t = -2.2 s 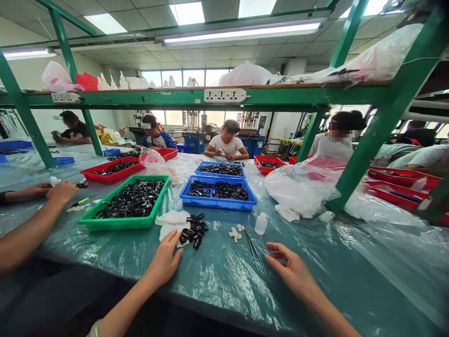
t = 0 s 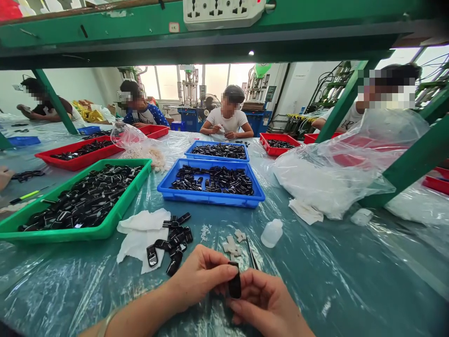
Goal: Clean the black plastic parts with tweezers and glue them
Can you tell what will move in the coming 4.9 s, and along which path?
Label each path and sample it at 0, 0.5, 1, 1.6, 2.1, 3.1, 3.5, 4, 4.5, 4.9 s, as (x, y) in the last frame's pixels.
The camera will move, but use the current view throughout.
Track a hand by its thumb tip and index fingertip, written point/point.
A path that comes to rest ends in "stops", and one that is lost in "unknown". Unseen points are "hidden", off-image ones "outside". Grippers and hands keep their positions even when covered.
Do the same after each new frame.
black plastic part: (234, 280) (233, 281) (234, 282) (233, 281) (232, 277) (234, 278) (234, 279) (238, 285) (240, 287) (242, 290)
metal tweezers: (252, 256) (252, 256) (252, 256) (252, 256) (252, 256) (257, 260) (255, 262) (271, 255) (279, 247) (285, 248)
left hand: (239, 265)/(231, 285) (240, 267)/(233, 289) (241, 266)/(232, 289) (242, 265)/(234, 290) (240, 261)/(234, 285) (239, 261)/(236, 282) (238, 264)/(237, 284) (245, 294)/(244, 289) (239, 266)/(244, 295) (246, 285)/(246, 296)
right hand: (231, 299)/(229, 294) (228, 297)/(236, 302) (227, 299)/(234, 303) (230, 294)/(234, 301) (241, 278)/(240, 280) (267, 266)/(268, 278) (268, 272)/(261, 272) (267, 253)/(262, 242) (276, 248)/(269, 239) (266, 261)/(276, 237)

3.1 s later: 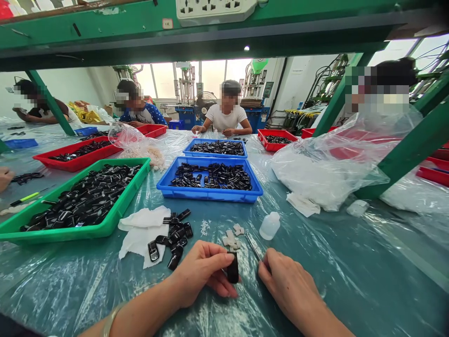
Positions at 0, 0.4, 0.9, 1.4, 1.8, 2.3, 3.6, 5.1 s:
black plastic part: (232, 268) (233, 269) (237, 275) (238, 276) (240, 278) (244, 291) (243, 287) (243, 282)
metal tweezers: (256, 252) (253, 254) (267, 244) (276, 237) (281, 237) (293, 254) (281, 244) (253, 236)
left hand: (237, 252)/(235, 273) (236, 254)/(236, 274) (243, 281)/(242, 278) (237, 257)/(242, 284) (244, 273)/(245, 285) (251, 303)/(253, 293) (240, 268)/(245, 295) (249, 288)/(251, 289)
right hand: (265, 257)/(267, 268) (266, 262)/(259, 263) (263, 243)/(259, 234) (272, 237)/(266, 231) (262, 250)/(273, 229) (269, 265)/(273, 256) (265, 250)/(267, 243) (263, 232)/(263, 220)

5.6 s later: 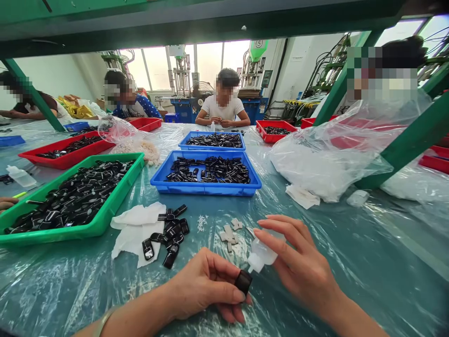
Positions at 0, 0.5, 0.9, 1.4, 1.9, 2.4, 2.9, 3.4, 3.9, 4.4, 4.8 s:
left hand: (248, 297)/(251, 299) (249, 296)/(251, 303) (248, 297)/(251, 304) (249, 297)/(253, 304) (248, 297)/(253, 304) (249, 300)/(253, 308) stops
right hand: (275, 244)/(255, 234) (276, 245)/(253, 238) (272, 247)/(251, 241) (273, 249)/(253, 245) (274, 249)/(253, 245) (273, 253)/(255, 249) (274, 256)/(254, 249) (270, 251)/(253, 246) (274, 251)/(255, 246) (273, 252)/(255, 247) (271, 251)/(254, 246)

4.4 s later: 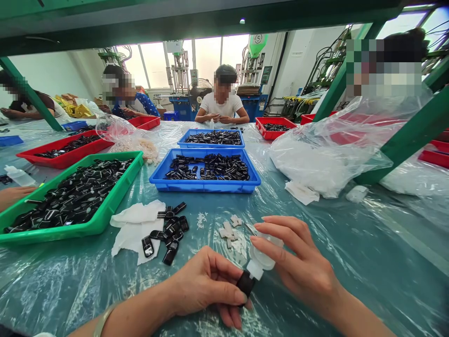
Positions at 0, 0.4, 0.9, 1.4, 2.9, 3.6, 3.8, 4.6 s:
small translucent glue bottle: (264, 253) (264, 253) (264, 253) (263, 252) (264, 251) (269, 234) (271, 225) (265, 249)
left hand: (250, 297)/(254, 305) (249, 297)/(254, 305) (249, 297)/(254, 305) (250, 299)/(255, 307) (249, 295)/(253, 302) (250, 297)/(251, 284) (250, 296)/(251, 284) (249, 292)/(247, 295)
right hand: (272, 248)/(254, 243) (270, 246)/(253, 242) (273, 247)/(255, 242) (270, 246)/(252, 241) (272, 245)/(253, 240) (271, 234)/(260, 219) (264, 231)/(262, 214) (280, 241)/(255, 237)

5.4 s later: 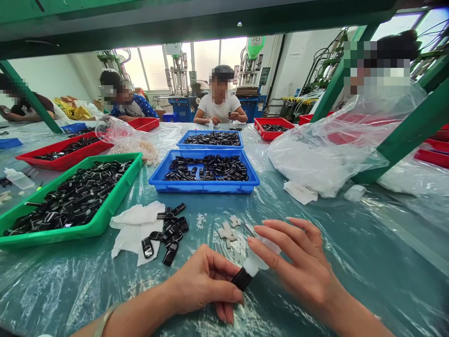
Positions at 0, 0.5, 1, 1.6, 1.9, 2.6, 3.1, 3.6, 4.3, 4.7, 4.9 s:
black plastic part: (241, 280) (242, 281) (239, 287) (235, 270) (222, 246) (207, 241) (219, 251) (225, 260) (225, 258) (223, 257) (224, 267)
small translucent glue bottle: (262, 255) (264, 254) (265, 250) (273, 219) stops
left hand: (247, 295)/(249, 299) (247, 296)/(248, 298) (247, 302)/(249, 289) (246, 284)/(243, 283) (226, 249)/(228, 253) (207, 236)/(217, 243) (216, 241)/(224, 257) (230, 269)/(233, 271) (227, 266)/(230, 271) (227, 265)/(226, 274) (234, 280)/(230, 284)
right hand: (275, 252)/(252, 246) (275, 246)/(254, 242) (277, 240)/(257, 230) (261, 224)/(268, 218) (266, 223)/(288, 194) (233, 240)/(229, 246) (234, 243)/(231, 245) (238, 248)/(227, 252) (229, 256)/(223, 248) (227, 257)/(222, 254) (226, 264)/(225, 269)

